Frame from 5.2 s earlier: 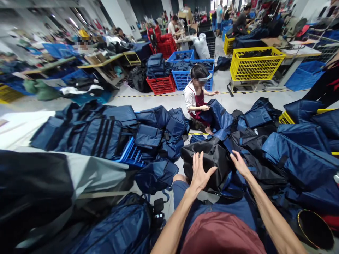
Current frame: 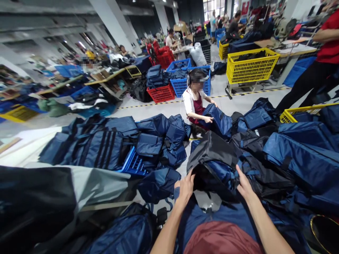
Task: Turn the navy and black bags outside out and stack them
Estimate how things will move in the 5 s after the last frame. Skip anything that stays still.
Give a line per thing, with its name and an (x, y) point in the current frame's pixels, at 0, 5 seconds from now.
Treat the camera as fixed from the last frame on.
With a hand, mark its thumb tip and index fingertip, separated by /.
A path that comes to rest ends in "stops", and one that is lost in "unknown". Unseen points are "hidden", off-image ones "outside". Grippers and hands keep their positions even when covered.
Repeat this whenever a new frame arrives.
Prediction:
left hand: (193, 173)/(195, 168) outside/(112, 218)

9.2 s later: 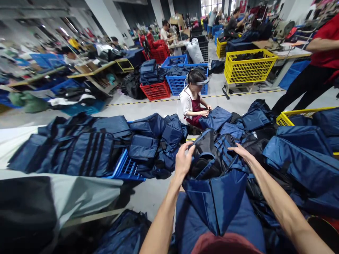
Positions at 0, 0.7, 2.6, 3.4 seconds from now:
navy and black bag: (215, 173) (221, 154) (215, 166) (212, 168)
left hand: (195, 149)/(194, 144) (211, 204)/(211, 179) (196, 172)/(196, 162) (194, 175)/(192, 166)

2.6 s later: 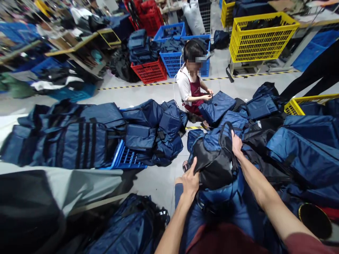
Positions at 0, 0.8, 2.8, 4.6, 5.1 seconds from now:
navy and black bag: (216, 164) (213, 167) (205, 169) (208, 166) (213, 182)
left hand: (194, 171)/(195, 159) (193, 174)/(191, 163) (202, 176)/(205, 181) unknown
right hand: (232, 131)/(232, 138) (219, 165)/(221, 153) (225, 155)/(223, 160) (248, 152)/(245, 155) (243, 171)/(241, 173)

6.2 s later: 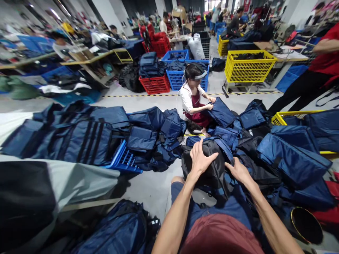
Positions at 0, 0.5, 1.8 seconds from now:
navy and black bag: (208, 168) (205, 173) (200, 167)
left hand: (214, 154)/(202, 140) (214, 156)/(209, 143) (208, 159)/(207, 150)
right hand: (227, 161)/(232, 157) (214, 136)/(211, 144) (217, 138)/(215, 136)

